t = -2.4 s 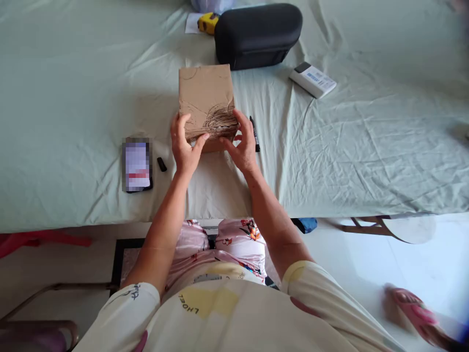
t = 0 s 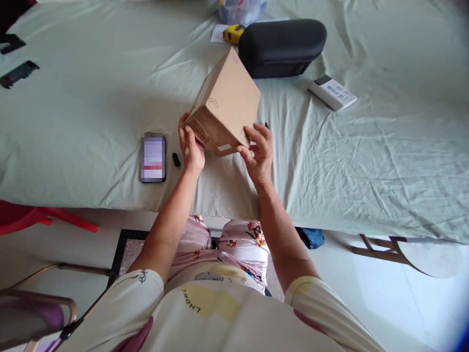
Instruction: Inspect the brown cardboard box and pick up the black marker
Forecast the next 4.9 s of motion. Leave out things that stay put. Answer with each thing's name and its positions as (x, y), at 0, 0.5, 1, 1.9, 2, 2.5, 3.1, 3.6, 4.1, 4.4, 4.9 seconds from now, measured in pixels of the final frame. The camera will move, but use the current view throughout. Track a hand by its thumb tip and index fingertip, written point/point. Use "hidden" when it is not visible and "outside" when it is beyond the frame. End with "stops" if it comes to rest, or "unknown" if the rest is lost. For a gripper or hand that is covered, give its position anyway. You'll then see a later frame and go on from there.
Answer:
brown cardboard box: (225, 104) (233, 103) (242, 104) (235, 120) (233, 119) (229, 119) (232, 113) (233, 99) (235, 112) stops
left hand: (180, 120)/(180, 108) (218, 127)/(189, 117) (223, 134)/(197, 111) (196, 129)/(200, 106) (207, 132)/(196, 102) (186, 125)/(188, 107) (192, 123)/(187, 105) (198, 129)/(185, 103) (225, 139)/(188, 113) (228, 140)/(185, 118) (207, 133)/(189, 113)
right hand: (237, 149)/(241, 127) (227, 149)/(232, 134) (233, 147)/(239, 131) (277, 131)/(271, 132) (277, 132)/(271, 131) (271, 133)/(262, 130) (275, 133)/(264, 126) (271, 132)/(266, 122) (244, 139)/(270, 122) (238, 139)/(273, 123) (270, 135)/(264, 132)

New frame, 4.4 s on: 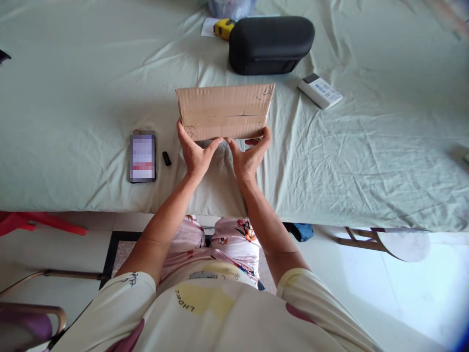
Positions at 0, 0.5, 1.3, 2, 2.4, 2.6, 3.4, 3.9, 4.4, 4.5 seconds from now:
brown cardboard box: (224, 111) (224, 109) (225, 115) (230, 108) (224, 113) (228, 111) (224, 113) (214, 115) stops
left hand: (220, 138)/(175, 116) (198, 130)/(179, 109) (219, 136)/(184, 125) (202, 127)/(188, 114) (194, 125)/(184, 126) (197, 129)/(192, 131) (187, 126)/(184, 131) (171, 121)/(172, 127) (192, 121)/(181, 118) (201, 123)/(187, 118)
right hand: (230, 137)/(263, 121) (261, 132)/(255, 129) (229, 135)/(256, 131) (241, 135)/(263, 116) (238, 137)/(243, 119) (221, 145)/(220, 129) (245, 140)/(237, 128) (253, 135)/(263, 114) (231, 143)/(247, 117) (224, 146)/(238, 120)

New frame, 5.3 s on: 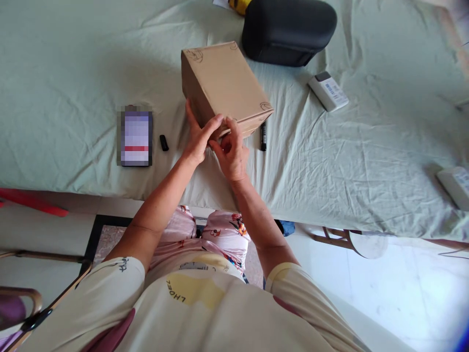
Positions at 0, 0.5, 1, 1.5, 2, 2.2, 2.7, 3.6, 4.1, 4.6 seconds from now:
brown cardboard box: (224, 90) (221, 81) (228, 81) (228, 81) (228, 79) (235, 85) (236, 81) (229, 85) (224, 87) (227, 98)
left hand: (219, 109)/(187, 99) (199, 97)/(196, 90) unknown
right hand: (209, 139)/(221, 119) (207, 141)/(231, 112) (237, 131)/(256, 109) (263, 124)/(254, 119) (272, 125)/(262, 105) (278, 125)/(270, 102) (237, 130)/(249, 104) (233, 139)/(238, 122) (221, 138)/(229, 132) (211, 149)/(211, 144)

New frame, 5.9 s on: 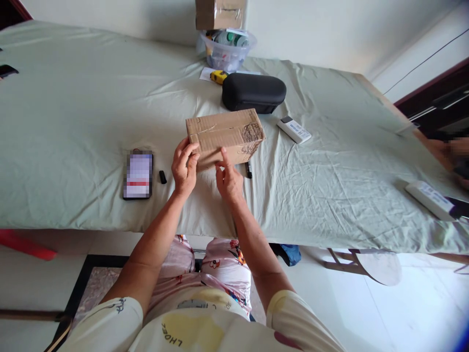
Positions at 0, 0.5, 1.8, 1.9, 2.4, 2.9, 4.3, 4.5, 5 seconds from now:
brown cardboard box: (224, 139) (221, 147) (214, 139) (214, 140) (214, 140) (217, 141) (211, 139) stops
black marker: (248, 168) hidden hidden hidden hidden hidden (259, 155) (273, 156) (267, 168)
left hand: (196, 154)/(197, 145) (183, 151)/(186, 141) (188, 153)/(173, 132) (188, 152)/(174, 131) (186, 152)/(173, 132) (188, 152)/(175, 133) (183, 152)/(169, 136) stops
right hand: (217, 166)/(217, 149) (248, 156)/(255, 148) (241, 154)/(244, 152) (240, 154)/(243, 153) (242, 155)/(244, 155) (241, 156)/(243, 155) (248, 158)/(258, 145) (270, 160)/(275, 143) (270, 172)/(265, 162)

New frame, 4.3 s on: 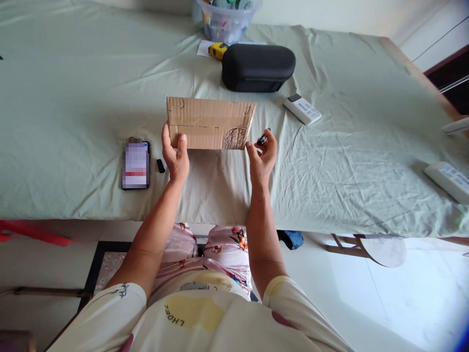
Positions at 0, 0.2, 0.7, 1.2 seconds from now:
black marker: (262, 139) (278, 138) (270, 152) (277, 155)
right hand: (251, 142)/(261, 128) (274, 144)/(280, 124) (274, 156)/(268, 146) (279, 155)/(269, 149)

